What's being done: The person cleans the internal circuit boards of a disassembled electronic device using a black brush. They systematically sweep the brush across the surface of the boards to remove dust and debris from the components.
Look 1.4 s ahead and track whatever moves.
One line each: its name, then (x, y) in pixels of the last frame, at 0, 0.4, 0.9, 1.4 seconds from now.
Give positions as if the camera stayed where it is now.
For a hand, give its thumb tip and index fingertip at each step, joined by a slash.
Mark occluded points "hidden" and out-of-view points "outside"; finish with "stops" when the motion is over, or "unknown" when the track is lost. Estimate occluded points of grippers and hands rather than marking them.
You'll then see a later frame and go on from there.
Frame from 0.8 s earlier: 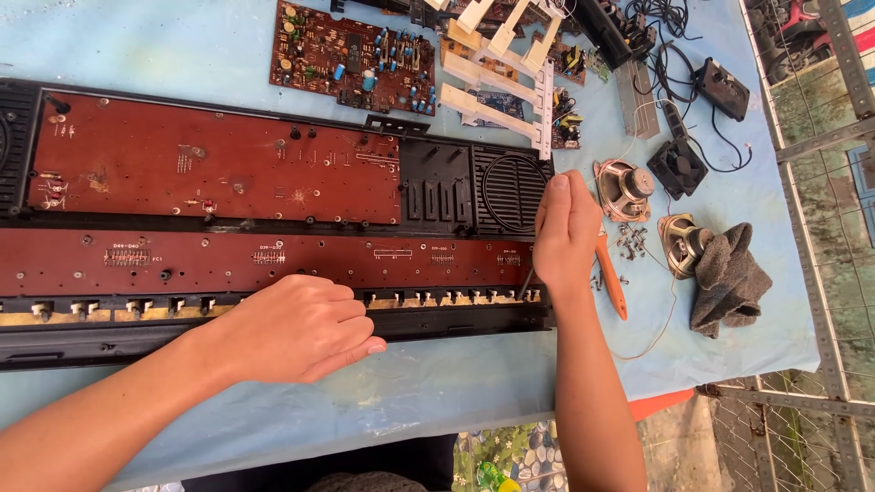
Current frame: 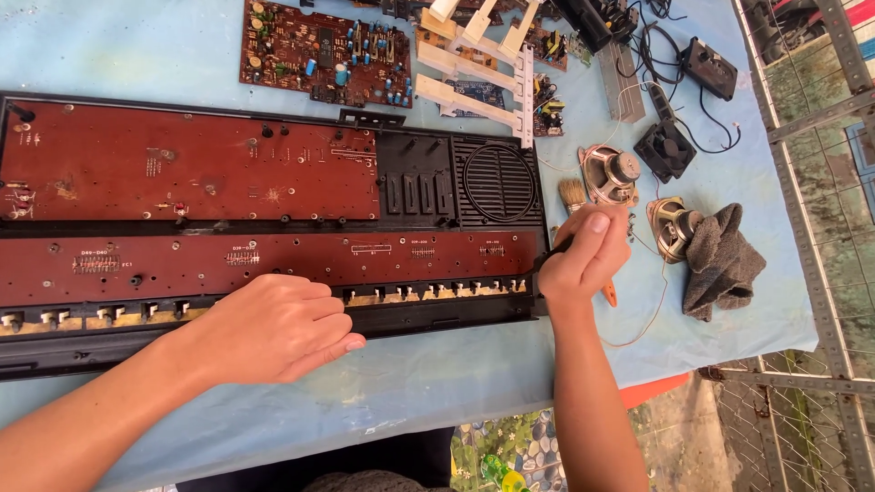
right hand: (611, 215)/(575, 231) (592, 183)/(558, 208) (608, 184)/(573, 208) (625, 184)/(597, 208)

